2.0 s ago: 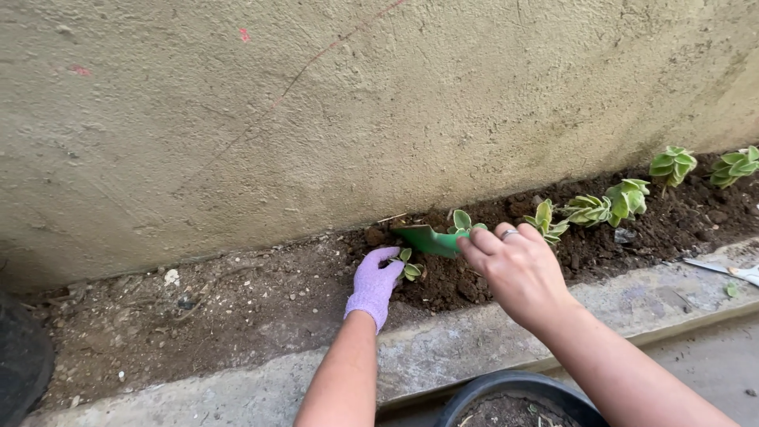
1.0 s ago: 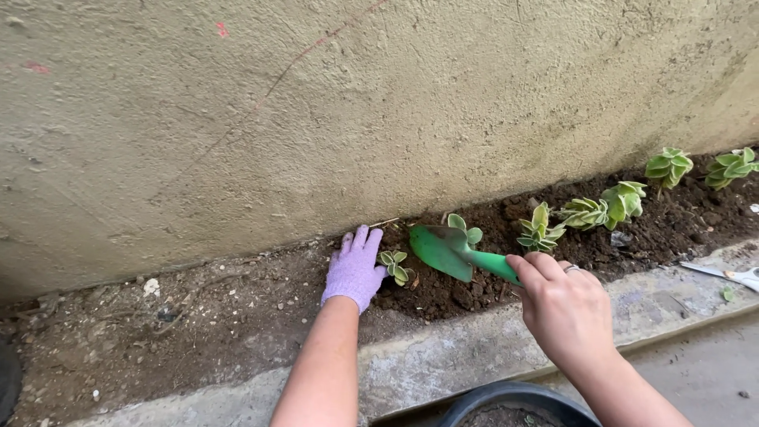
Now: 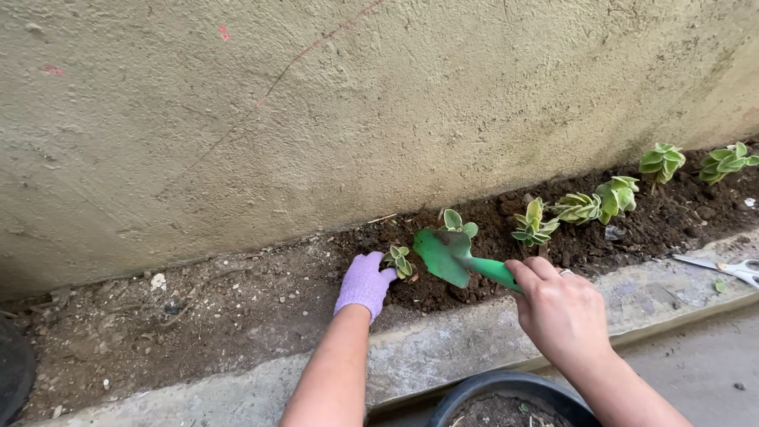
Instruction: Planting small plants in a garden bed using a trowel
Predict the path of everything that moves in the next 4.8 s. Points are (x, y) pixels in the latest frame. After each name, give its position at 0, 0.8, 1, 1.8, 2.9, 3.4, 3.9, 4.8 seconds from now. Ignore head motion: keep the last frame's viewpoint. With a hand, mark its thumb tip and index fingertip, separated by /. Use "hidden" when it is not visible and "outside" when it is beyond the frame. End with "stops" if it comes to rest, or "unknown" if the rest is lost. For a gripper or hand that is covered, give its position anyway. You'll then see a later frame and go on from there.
green garden trowel: (467, 262) (480, 258) (502, 259) (492, 267) (494, 270) (485, 283) (479, 281) (522, 363)
left hand: (394, 270)/(384, 258) (421, 278)/(423, 278) (460, 295)/(466, 291) (433, 311)/(440, 311) (374, 289)/(378, 260) (419, 306)/(403, 278) (406, 303)/(396, 280) outside
right hand: (518, 296)/(512, 265) (535, 295)/(535, 266) (553, 295)/(554, 266) (544, 303)/(545, 273) (551, 310)/(550, 278) (532, 317)/(535, 290) (527, 314)/(533, 288) (581, 383)/(566, 350)

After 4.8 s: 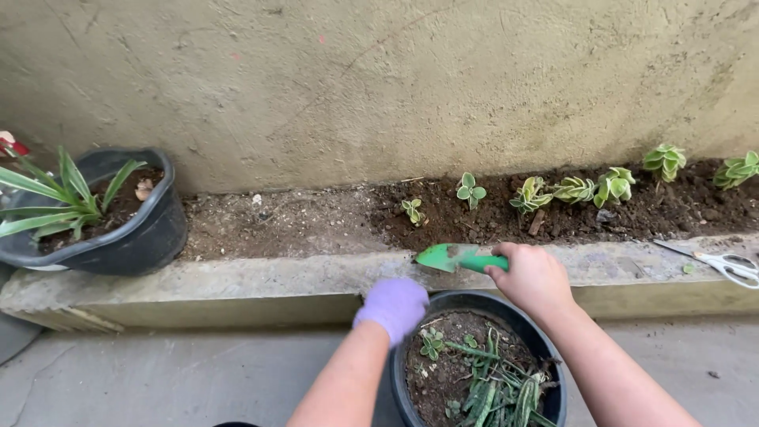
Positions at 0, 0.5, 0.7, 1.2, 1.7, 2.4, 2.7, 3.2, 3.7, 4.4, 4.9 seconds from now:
green garden trowel: (463, 259) (455, 259) (444, 258) (427, 254) (373, 218) (364, 215) (373, 212) (386, 236) (383, 230) (349, 210) (361, 230)
left hand: (415, 311)/(415, 316) (429, 336)/(442, 339) (423, 325)/(448, 319) (342, 266)/(346, 252) (340, 273)/(345, 257) (331, 260)/(338, 245) (373, 222)/(388, 215) (385, 249)/(392, 251) (336, 250)/(368, 236) (310, 234)/(316, 214) (325, 243)/(334, 221)
right hand: (494, 272)/(495, 257) (480, 272)/(488, 258) (467, 271)/(480, 258) (444, 280)/(456, 267) (386, 232)/(396, 223) (382, 199)/(384, 203) (387, 201)/(387, 208) (405, 244)/(404, 251) (389, 239)/(395, 230) (357, 212)/(364, 215) (364, 252)/(379, 239)

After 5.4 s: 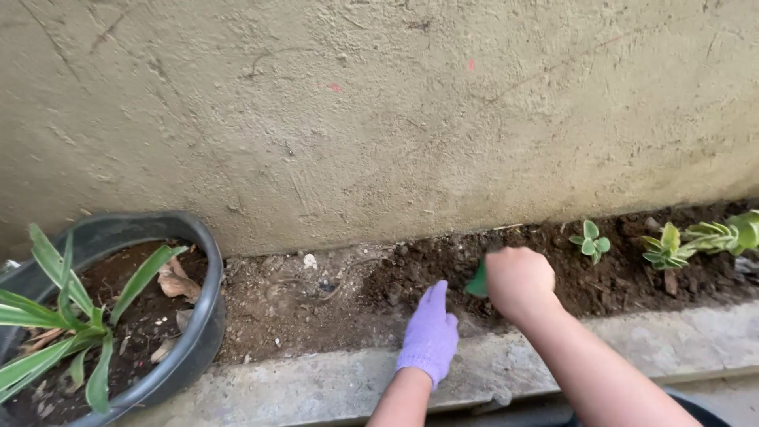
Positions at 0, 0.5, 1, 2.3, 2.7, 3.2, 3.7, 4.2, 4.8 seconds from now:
green garden trowel: (479, 282) (505, 293) (500, 298) (478, 329) (498, 309) (522, 282) (505, 314) (484, 326) (473, 298)
left hand: (448, 317)/(444, 281) (429, 324)/(426, 291) (425, 332)/(424, 297) (449, 335)/(455, 332) (455, 309)/(471, 294) (485, 307)/(495, 304) (475, 326)/(484, 322) (445, 330)/(463, 318) (400, 321)/(392, 287)
right hand: (511, 281)/(503, 287) (502, 299)/(538, 325) (524, 338)/(530, 315) (500, 352)/(496, 335) (522, 322)/(524, 311) (525, 269)/(535, 272) (521, 310)/(520, 312) (506, 343)/(512, 331) (504, 301)/(520, 305)

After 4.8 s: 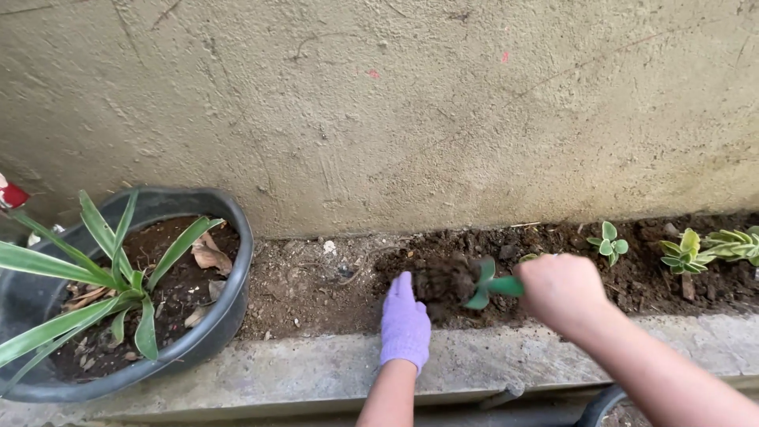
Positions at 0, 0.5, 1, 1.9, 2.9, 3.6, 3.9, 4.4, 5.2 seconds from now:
green garden trowel: (489, 285) (439, 278) (440, 292) (445, 257) (422, 286) (438, 297) (440, 314) (425, 274) (409, 300)
left hand: (415, 305)/(408, 273) (428, 314)/(438, 285) (431, 311)/(423, 313) (417, 270)/(422, 262) (411, 314)/(415, 307) (423, 324)/(421, 319) (413, 322)/(416, 318) (365, 281)/(364, 254) (349, 310)/(338, 284)
right hand: (519, 289)/(534, 294) (454, 284)/(474, 277) (452, 305)/(463, 317) (464, 243)/(471, 238) (418, 300)/(457, 292) (463, 309)/(459, 300) (470, 334)/(473, 323) (475, 288)/(475, 289) (478, 335)/(452, 305)

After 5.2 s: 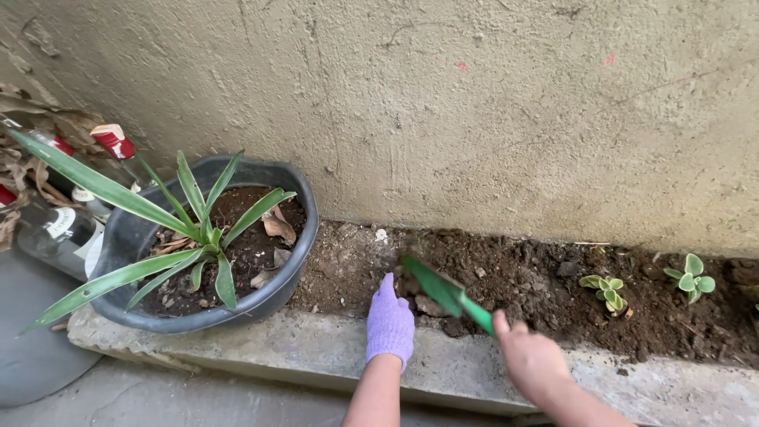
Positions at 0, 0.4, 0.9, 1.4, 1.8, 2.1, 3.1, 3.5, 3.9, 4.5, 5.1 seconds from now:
green garden trowel: (463, 301) (455, 299) (460, 288) (439, 294) (468, 293) (480, 308) (487, 311) stops
piece of dirty string: (410, 250) (410, 250) (410, 250) (410, 250) (400, 239) (423, 251) outside outside (520, 289) (271, 420) hidden
left hand: (398, 301)/(390, 274) (392, 302)/(380, 274) (388, 273)/(378, 254) (367, 258)/(365, 255) (360, 227)/(363, 235) (402, 245)/(401, 260) outside outside (512, 302)/(510, 289) (242, 394)/(247, 387) (270, 366)/(269, 368)
right hand: (527, 351)/(502, 314) (512, 342)/(491, 311) (513, 323)/(517, 307) (491, 327)/(488, 317) (517, 334)/(513, 308) (542, 354)/(538, 328) outside outside (545, 330)/(539, 306) (314, 380)/(304, 368) (379, 336)/(376, 322)

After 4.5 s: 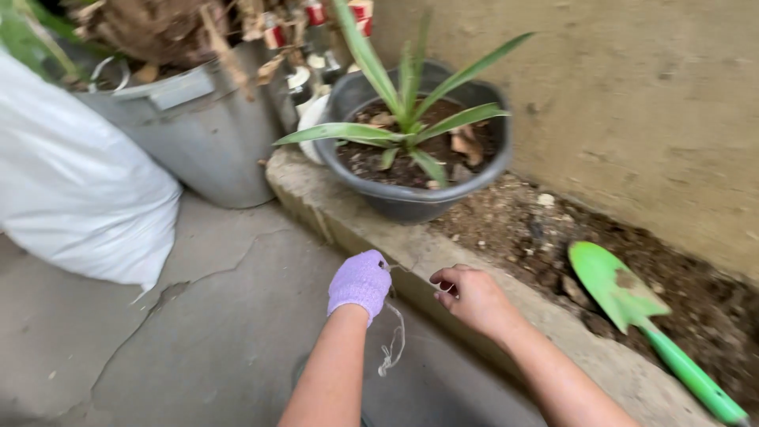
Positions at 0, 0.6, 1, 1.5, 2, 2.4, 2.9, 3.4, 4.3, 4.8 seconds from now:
green garden trowel: (642, 321) (642, 321) (643, 326) (641, 305) (621, 268) (586, 277) (600, 276) (653, 287) (620, 321) (573, 252)
left hand: (381, 273)/(383, 271) (407, 264)/(402, 267) (580, 282)/(575, 268) (609, 278)/(598, 256) (541, 240)/(535, 224) (530, 245)/(531, 232) (534, 252)/(537, 231) (548, 264)/(563, 254) (542, 267)/(554, 246) (492, 255)/(519, 237)
right hand: (440, 295)/(434, 281) (511, 291)/(510, 278) (670, 354)/(674, 338) (700, 382)/(711, 364) (641, 291)/(655, 293) (597, 302)/(603, 319) (634, 323)/(620, 326) (682, 282)/(698, 286) (674, 360)/(660, 354) (578, 264)/(585, 266)

